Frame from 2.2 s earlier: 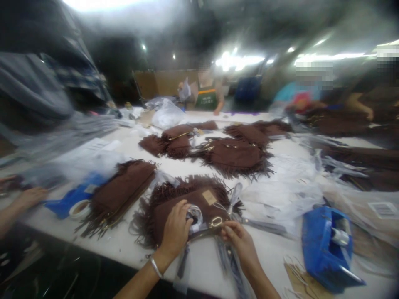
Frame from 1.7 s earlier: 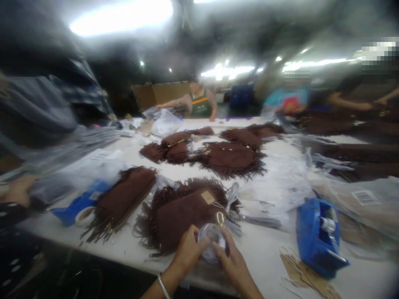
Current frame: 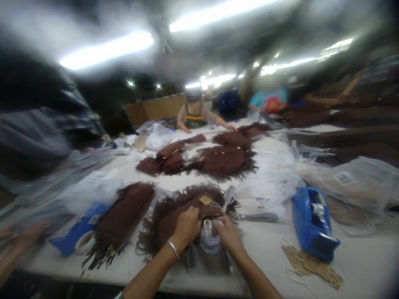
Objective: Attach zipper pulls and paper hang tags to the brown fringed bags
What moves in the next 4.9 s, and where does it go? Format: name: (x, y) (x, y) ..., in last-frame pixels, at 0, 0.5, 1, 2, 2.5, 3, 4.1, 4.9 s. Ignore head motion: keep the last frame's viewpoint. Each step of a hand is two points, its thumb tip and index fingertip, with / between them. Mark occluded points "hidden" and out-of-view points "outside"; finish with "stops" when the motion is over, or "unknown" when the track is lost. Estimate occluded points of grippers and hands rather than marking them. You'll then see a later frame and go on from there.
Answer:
brown fringed bag: (184, 216) (184, 215) (183, 217) (182, 222) (181, 217) (114, 196) (138, 200) (138, 200)
left hand: (197, 219)/(198, 218) (197, 220)/(201, 218) (196, 223)/(199, 219) (192, 233)/(193, 216) (195, 222)/(193, 208) (130, 185)/(133, 177) (198, 216)/(204, 207) (218, 224)/(221, 218)
right hand: (217, 221)/(216, 222) (207, 218)/(209, 210) (197, 226)/(194, 224) unknown

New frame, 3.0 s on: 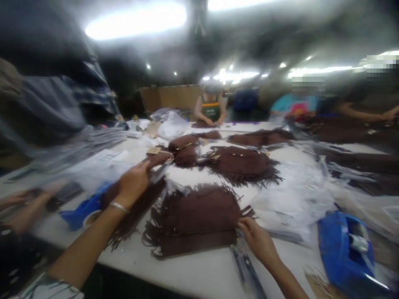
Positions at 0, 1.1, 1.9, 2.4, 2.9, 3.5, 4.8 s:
brown fringed bag: (134, 184) (161, 194) stops
brown fringed bag: (196, 214) (201, 213) (197, 219) (193, 217) (196, 218) (191, 220) (194, 222)
plastic-wrapped zipper pull strap: (284, 236) hidden (287, 228) (273, 214) (275, 219) (270, 230) (256, 205)
left hand: (148, 173)/(151, 165) (214, 220)/(221, 211) (236, 233)/(239, 228) (234, 227)/(233, 226) (220, 237)/(224, 223) (212, 235)/(217, 226) (245, 228)/(243, 228)
right hand: (242, 224)/(240, 224) (252, 230)/(245, 221) (257, 225)/(252, 223) (249, 213)/(246, 214) (255, 216)/(253, 216) (255, 226)/(254, 226) (254, 217)/(252, 214)

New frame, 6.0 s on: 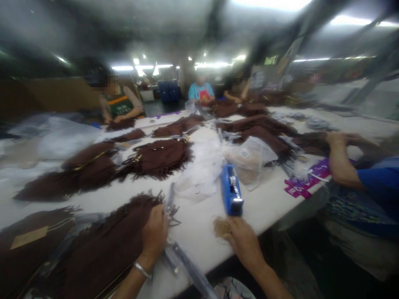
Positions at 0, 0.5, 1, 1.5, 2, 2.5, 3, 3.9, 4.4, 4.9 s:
brown paper hang tag: (223, 226) (216, 221) (226, 201) (205, 202) (192, 215) (193, 215) (195, 214) (195, 215) (192, 215) (192, 215)
plastic-wrapped zipper pull strap: (170, 199) (169, 201) (169, 201) (169, 201) (169, 201) (168, 197) (168, 196) (169, 200) (127, 207) (126, 208)
left hand: (166, 216)/(167, 207) (208, 225)/(211, 217) (203, 225)/(205, 212) (191, 222)/(193, 227) (177, 235)/(177, 244) (161, 222)/(162, 228) (174, 219)/(174, 233) (168, 216)/(165, 217) (154, 215)/(153, 223) (152, 212)/(153, 220)
right hand: (229, 232)/(226, 223) (224, 217)/(223, 220) (225, 205)/(225, 206) (205, 204)/(205, 206) (179, 230)/(173, 221) (175, 223)/(176, 229) (178, 223)/(177, 229) (181, 224)/(181, 228) (168, 221)/(166, 225) (166, 219)/(165, 224)

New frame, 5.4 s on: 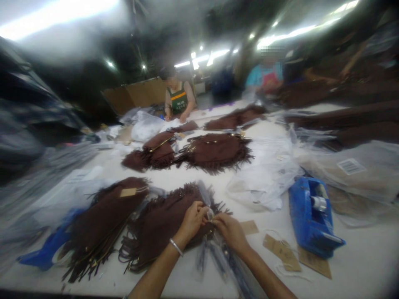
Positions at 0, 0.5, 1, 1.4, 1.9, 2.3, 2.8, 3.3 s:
brown paper hang tag: (248, 228) (247, 227) (238, 228) (230, 230) (220, 232) (218, 236) (213, 230) (209, 224)
left hand: (208, 207)/(206, 208) (208, 221)/(209, 227) (206, 214)/(207, 212) (214, 217)/(214, 220) (214, 224)/(217, 227) (213, 233)/(221, 223) (218, 236)/(218, 231) (207, 219)/(206, 223)
right hand: (215, 220)/(214, 225) (216, 221)/(214, 225) (212, 216)/(212, 221) (216, 211)/(214, 216) (222, 225)/(220, 222) (224, 234)/(218, 232) (217, 236)/(212, 227) (226, 230)/(227, 239)

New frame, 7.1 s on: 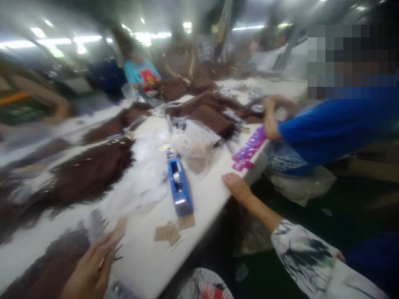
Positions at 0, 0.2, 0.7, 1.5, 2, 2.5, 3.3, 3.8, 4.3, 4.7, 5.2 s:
brown fringed bag: (50, 270) (50, 270) (50, 270) (50, 270) (50, 270) outside outside outside outside outside outside
left hand: (114, 256)/(116, 243) (129, 253)/(134, 241) (127, 274)/(133, 260) outside outside outside outside outside unknown
right hand: (226, 183)/(224, 183) (226, 179)/(222, 180) (222, 179)/(219, 174) outside/(109, 298) outside (65, 298)/outside (58, 296)/(64, 298) outside outside outside (78, 293)/outside

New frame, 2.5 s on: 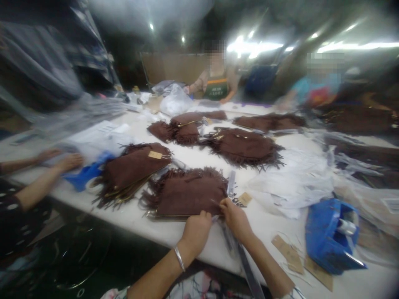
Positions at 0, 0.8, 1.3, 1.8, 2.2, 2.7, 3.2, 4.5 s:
left hand: (206, 222)/(206, 222) (207, 216)/(206, 211) (204, 202)/(208, 201) unknown
right hand: (223, 207)/(220, 208) (231, 206)/(228, 208) (223, 214)/(219, 214) (224, 207)/(222, 209) (225, 211)/(222, 212) (229, 213)/(219, 210) (228, 212)/(219, 209) (222, 206)/(217, 205)

